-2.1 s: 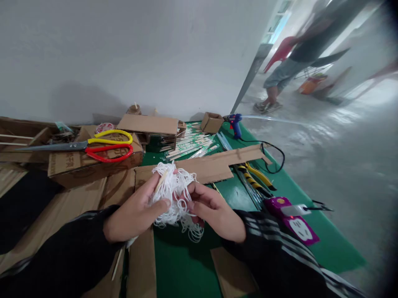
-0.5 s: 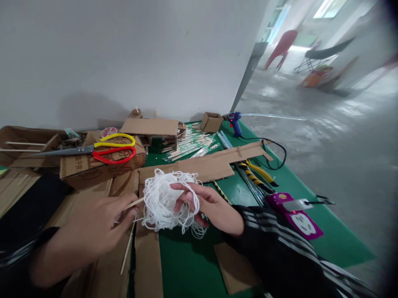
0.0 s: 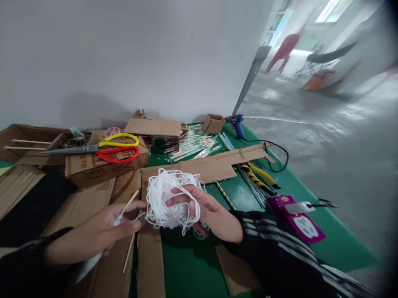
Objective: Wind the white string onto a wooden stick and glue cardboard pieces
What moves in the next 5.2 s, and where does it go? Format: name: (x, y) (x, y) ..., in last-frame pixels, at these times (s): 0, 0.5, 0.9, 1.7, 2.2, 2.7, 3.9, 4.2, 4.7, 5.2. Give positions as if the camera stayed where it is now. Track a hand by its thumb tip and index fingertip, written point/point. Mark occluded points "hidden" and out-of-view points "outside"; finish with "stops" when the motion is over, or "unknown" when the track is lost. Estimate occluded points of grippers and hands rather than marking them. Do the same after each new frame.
tangled bundle of white string: (172, 199) (177, 201) (184, 206) (180, 212) (183, 204) (172, 202) (171, 205) (165, 201) (152, 197) (152, 197)
wooden stick wound with white string: (112, 228) (140, 210) (147, 212) hidden hidden (200, 184) (198, 181) (207, 175) (171, 170) (176, 160)
left hand: (142, 217)/(146, 204) (164, 201)/(174, 205) (174, 202)/(185, 211) (171, 220)/(169, 233) (174, 213)/(176, 226) (153, 215)/(160, 201) (179, 202)/(182, 178) (129, 196)/(125, 225) (185, 174)/(194, 167) (186, 180)/(193, 181)
right hand: (187, 201)/(172, 191) (186, 198)/(179, 195) (190, 210)/(186, 209) (179, 226)/(173, 217) (181, 215)/(181, 216) (215, 177)/(213, 181) (243, 161)/(244, 166) (254, 158)/(254, 165) (224, 174)/(224, 175) (203, 182)/(204, 188)

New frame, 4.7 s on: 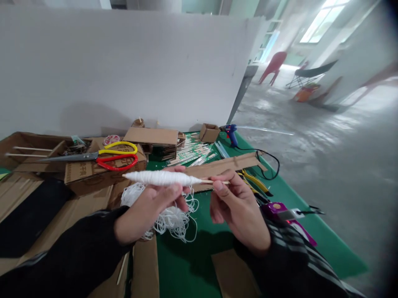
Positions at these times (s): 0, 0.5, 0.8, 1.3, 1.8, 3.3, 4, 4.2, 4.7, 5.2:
wooden stick wound with white string: (168, 178) (172, 168) (170, 168) (162, 180) (162, 182) (180, 169) (181, 168) (177, 169) (165, 181) (165, 181)
left hand: (180, 182)/(189, 175) (181, 187)/(188, 188) (188, 201)/(196, 211) (184, 195)/(188, 191) (183, 195)/(187, 193) (178, 216)/(172, 233) (184, 215)/(175, 237) (182, 208)/(172, 234) (183, 199)/(181, 197) (185, 199)/(185, 195)
right hand: (216, 182)/(216, 183) (197, 189)/(199, 195) (199, 188)/(200, 190) (192, 194)/(190, 206) (192, 198)/(190, 206) (193, 194)/(196, 197) (196, 192)/(198, 193) (194, 194)/(196, 195) (188, 198)/(187, 201) (191, 195)/(191, 210)

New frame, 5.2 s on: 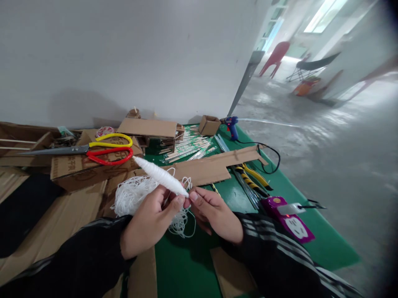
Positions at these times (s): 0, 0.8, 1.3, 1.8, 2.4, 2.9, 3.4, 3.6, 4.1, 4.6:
wooden stick wound with white string: (162, 176) (159, 181) (158, 183) (159, 184) (158, 185) (163, 178) (161, 183) (168, 172) (161, 182) (159, 182)
left hand: (184, 195)/(184, 191) (187, 197)/(184, 194) (184, 197)/(179, 185) (186, 199)/(182, 186) (185, 199)/(183, 186) (185, 196)/(186, 193) (185, 196)/(188, 197) (182, 194)/(181, 215) (184, 198)/(186, 192) (182, 195)/(186, 190)
right hand: (191, 191)/(190, 206) (190, 197)/(187, 205) (192, 196)/(189, 205) (194, 195)/(191, 205) (190, 201)/(191, 205) (194, 198)/(191, 216) (195, 195)/(193, 203) (200, 188)/(195, 195) (192, 198)/(187, 204) (192, 199)/(191, 199)

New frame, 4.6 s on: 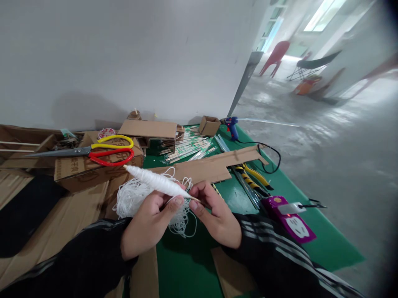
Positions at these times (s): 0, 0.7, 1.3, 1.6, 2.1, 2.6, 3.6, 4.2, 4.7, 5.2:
wooden stick wound with white string: (160, 182) (157, 184) (153, 189) (139, 181) (120, 189) (122, 189) (125, 195) (128, 198) stops
left hand: (182, 195)/(186, 190) (182, 195)/(184, 191) (184, 196)/(182, 191) (171, 190)/(172, 185) (152, 196)/(155, 188) (149, 197)/(153, 188) (159, 204)/(157, 190) (162, 205)/(160, 191) (162, 206)/(161, 193) (164, 206)/(163, 195)
right hand: (192, 199)/(192, 198) (190, 200)/(189, 200) (191, 197)/(192, 205) (182, 197)/(184, 195) (173, 193)/(174, 205) (171, 198)/(174, 195) (175, 197)/(177, 194) (179, 195)/(178, 200) (179, 198)/(180, 200) (176, 199)/(177, 200)

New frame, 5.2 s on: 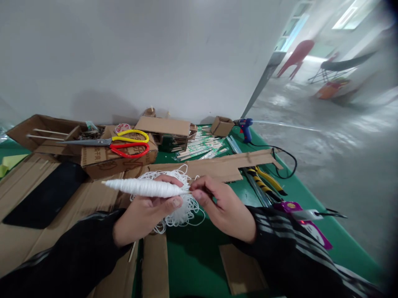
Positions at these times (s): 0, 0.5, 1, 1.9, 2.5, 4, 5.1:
tangled bundle of white string: (175, 209) (175, 209) (175, 209) (175, 209) (175, 209) (171, 195) (170, 197)
wooden stick wound with white string: (148, 188) (151, 190) (157, 184) (159, 185) (163, 183) (191, 177) (195, 176)
left hand: (183, 197)/(181, 187) (181, 199)/(181, 186) (180, 197)/(178, 183) (180, 194)/(177, 180) (178, 193)/(175, 179) (168, 205)/(174, 218) (169, 212)/(184, 207)
right hand: (193, 192)/(193, 193) (196, 192)/(196, 198) (195, 195)/(196, 192) (202, 188)/(200, 193) (201, 191)/(203, 192) (193, 196)/(194, 190) (193, 195)/(198, 186)

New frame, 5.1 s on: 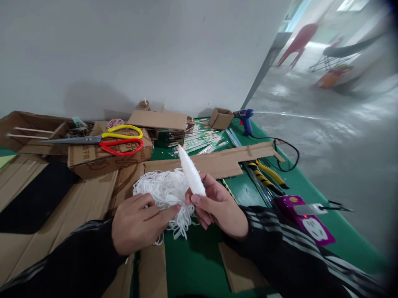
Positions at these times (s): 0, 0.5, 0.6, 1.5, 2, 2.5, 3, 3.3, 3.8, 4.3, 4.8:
tangled bundle of white string: (165, 197) (168, 198) (168, 198) (173, 213) (174, 208) (176, 212) (178, 212) (177, 213) (176, 216) (175, 215) (175, 210)
wooden stick wound with white string: (192, 174) (193, 174) (192, 174) (185, 183) (185, 185) (186, 184) (193, 175) (193, 180) (191, 183) stops
left hand: (165, 213)/(180, 207) (171, 215)/(176, 219) (174, 221)/(176, 227) (173, 204)/(172, 204) (184, 205)/(180, 202) (171, 190)/(165, 188) (176, 189)/(169, 194) (175, 194)/(172, 198) (182, 203)/(184, 203) (179, 195)/(173, 210) (160, 191)/(169, 202)
right hand: (190, 195)/(195, 185) (191, 191)/(193, 185) (192, 191)/(194, 183) (190, 206)/(188, 185) (179, 233)/(184, 195) (188, 209)/(188, 197) (187, 200)/(186, 190) (184, 214)/(187, 193) (182, 209)/(188, 198) stops

